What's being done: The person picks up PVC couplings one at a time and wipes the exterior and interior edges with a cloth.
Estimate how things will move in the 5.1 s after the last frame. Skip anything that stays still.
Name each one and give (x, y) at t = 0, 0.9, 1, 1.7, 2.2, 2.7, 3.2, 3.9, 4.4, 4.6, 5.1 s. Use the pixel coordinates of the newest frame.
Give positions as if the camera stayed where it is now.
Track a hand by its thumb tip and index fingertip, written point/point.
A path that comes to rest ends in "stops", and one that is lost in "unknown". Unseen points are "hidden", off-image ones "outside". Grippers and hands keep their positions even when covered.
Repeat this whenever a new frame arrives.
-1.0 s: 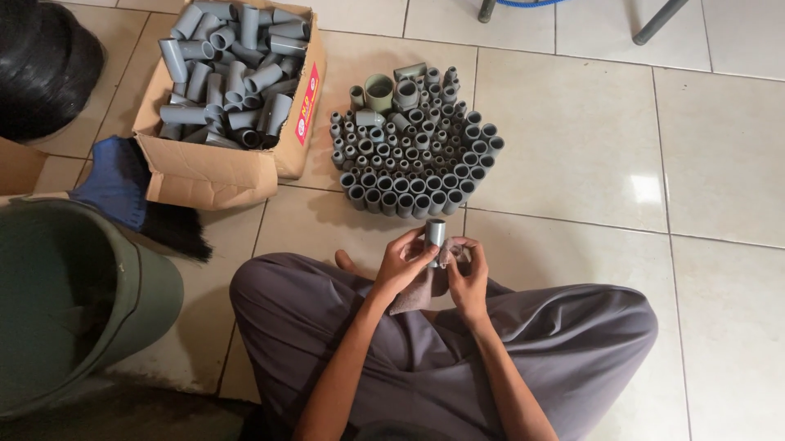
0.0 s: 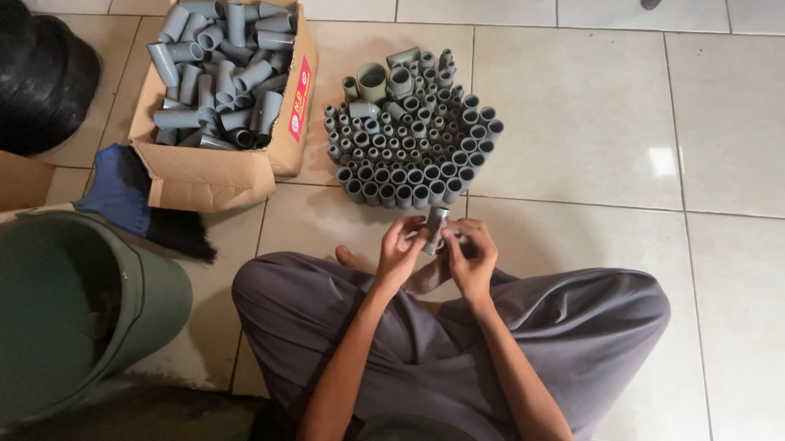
gray PVC coupling: (435, 229) (440, 225) (444, 231) (439, 229) (439, 229) (446, 241) (443, 198) (490, 95) (486, 99) stops
brownish-gray wiping cloth: (435, 268) (439, 259) (447, 256) (444, 261) (446, 258) (448, 278) (491, 293) (524, 226) (520, 207) (521, 206) (517, 220)
left hand: (426, 229)/(424, 217) (442, 241)/(435, 227) (444, 245)/(438, 231) (439, 241)/(435, 223) (437, 241)/(431, 230) (447, 263)/(431, 245) (463, 218)/(444, 173) (502, 96)/(512, 80) (512, 85)/(506, 88) (518, 71)/(511, 81) (408, 100)/(375, 103)
right hand: (443, 228)/(447, 229) (442, 234)/(448, 223) (449, 228)/(452, 225) (448, 238)/(448, 235) (449, 236)/(447, 232) (457, 233)/(454, 227) (480, 256)/(473, 247) (518, 198)/(508, 192) (516, 179)/(508, 175) (514, 178)/(507, 173) (528, 187)/(515, 185)

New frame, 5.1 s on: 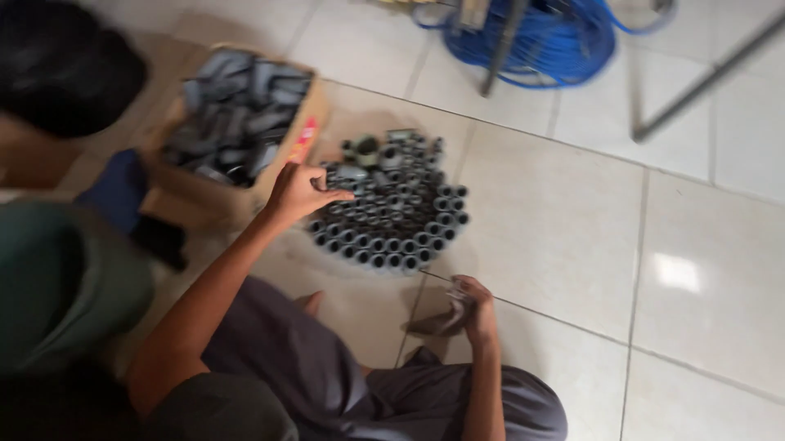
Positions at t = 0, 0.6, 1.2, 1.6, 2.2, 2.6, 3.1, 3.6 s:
gray PVC coupling: (235, 126) (235, 126) (188, 123) (267, 308) (281, 431) outside (322, 348) (355, 315)
brownish-gray wiping cloth: (446, 315) (461, 344) (450, 369) (433, 369) outside outside (308, 433) (355, 367)
left hand: (347, 195)/(315, 193) (241, 189)/(232, 178) (191, 131)/(174, 122) (272, 332)/(262, 314) outside/(298, 402) outside/(278, 432) (317, 368)/(327, 331) (352, 325)/(357, 295)
right hand: (461, 285)/(452, 279) (489, 322)/(488, 314) (486, 363)/(484, 352) (457, 362)/(465, 357) outside outside (309, 379)/(318, 376) (343, 347)/(349, 348)

